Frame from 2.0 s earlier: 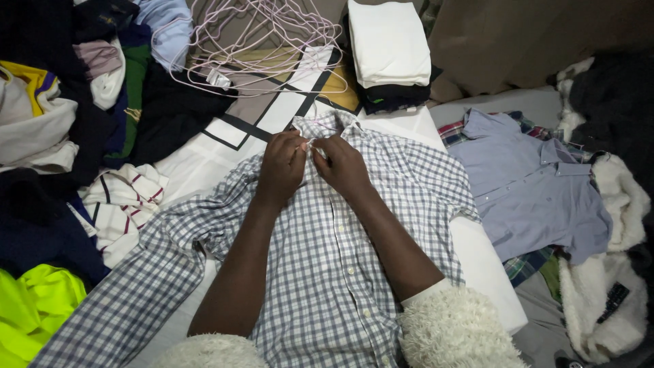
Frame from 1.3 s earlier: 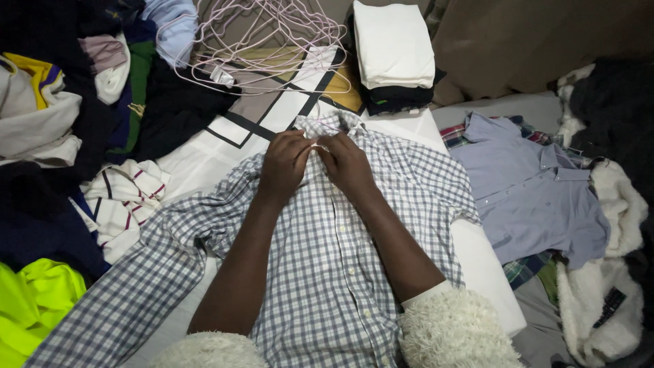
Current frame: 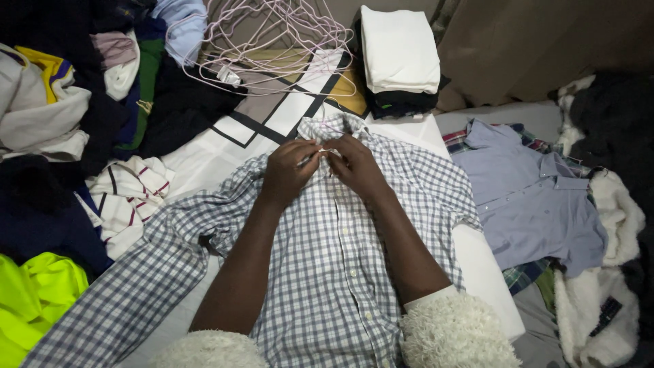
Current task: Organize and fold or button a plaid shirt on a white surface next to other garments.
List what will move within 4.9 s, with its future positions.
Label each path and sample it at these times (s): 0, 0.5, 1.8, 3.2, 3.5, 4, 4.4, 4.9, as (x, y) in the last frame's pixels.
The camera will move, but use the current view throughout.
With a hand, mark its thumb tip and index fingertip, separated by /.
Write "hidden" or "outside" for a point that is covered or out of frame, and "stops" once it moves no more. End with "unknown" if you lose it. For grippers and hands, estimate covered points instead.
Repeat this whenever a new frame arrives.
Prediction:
left hand: (319, 158)/(317, 150) (319, 155)/(315, 149) (318, 159)/(315, 150) (320, 135)/(312, 136) (299, 134)/(283, 136) (344, 113)/(322, 118) (319, 132)/(317, 132) (320, 133)/(318, 122)
right hand: (328, 155)/(325, 146) (324, 154)/(324, 146) (325, 156)/(320, 146) (361, 140)/(361, 127) (365, 135)/(366, 131) (353, 139)/(355, 134) (343, 146)/(345, 137) (338, 150)/(345, 146)

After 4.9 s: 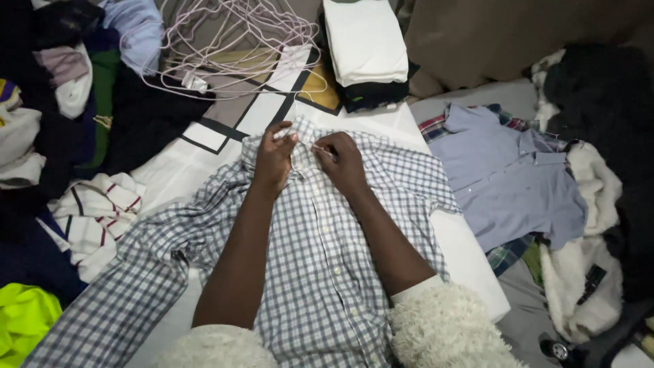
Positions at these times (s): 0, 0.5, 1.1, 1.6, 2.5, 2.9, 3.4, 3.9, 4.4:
left hand: (295, 135)/(291, 123) (305, 144)/(307, 130) (305, 137)/(302, 133) (303, 136)/(305, 133) (298, 132)/(301, 129) (301, 133)/(302, 131) (308, 141)/(307, 137) stops

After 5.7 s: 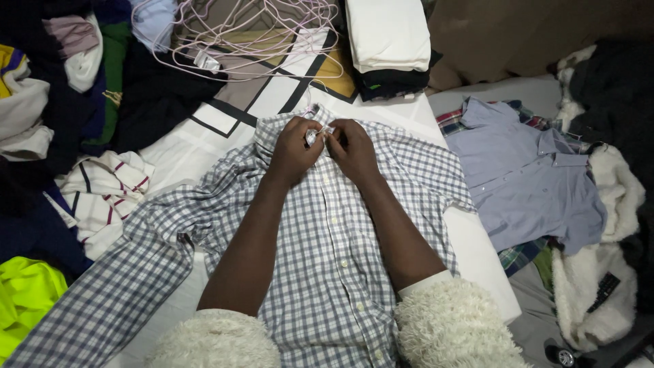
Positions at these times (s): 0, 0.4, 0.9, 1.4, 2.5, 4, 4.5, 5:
left hand: (322, 138)/(319, 128) (324, 138)/(319, 129) (324, 139)/(322, 129) (322, 137)/(320, 128) (323, 135)/(320, 130) (324, 133)/(325, 130) (277, 102)/(275, 93) (312, 118)/(315, 123)
right hand: (328, 137)/(332, 127) (327, 137)/(328, 130) (327, 137)/(329, 129) (329, 136)/(328, 129) (328, 135)/(331, 130) (332, 129)/(333, 130) (353, 117)/(355, 108) (342, 130)/(340, 112)

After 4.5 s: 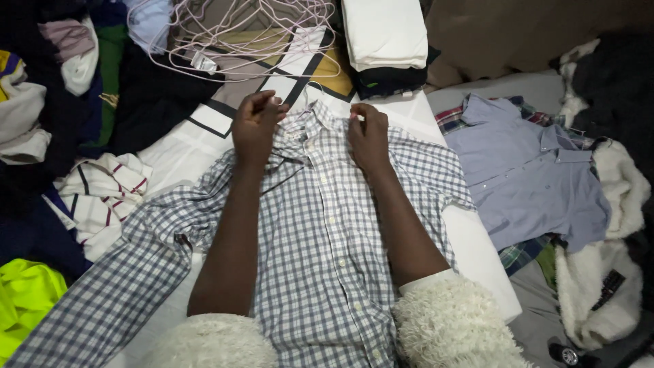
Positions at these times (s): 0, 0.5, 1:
left hand: (276, 102)/(275, 93) (311, 117)/(314, 122) (315, 110)/(311, 117)
right hand: (353, 116)/(355, 107) (342, 129)/(340, 111) (356, 121)/(359, 109)

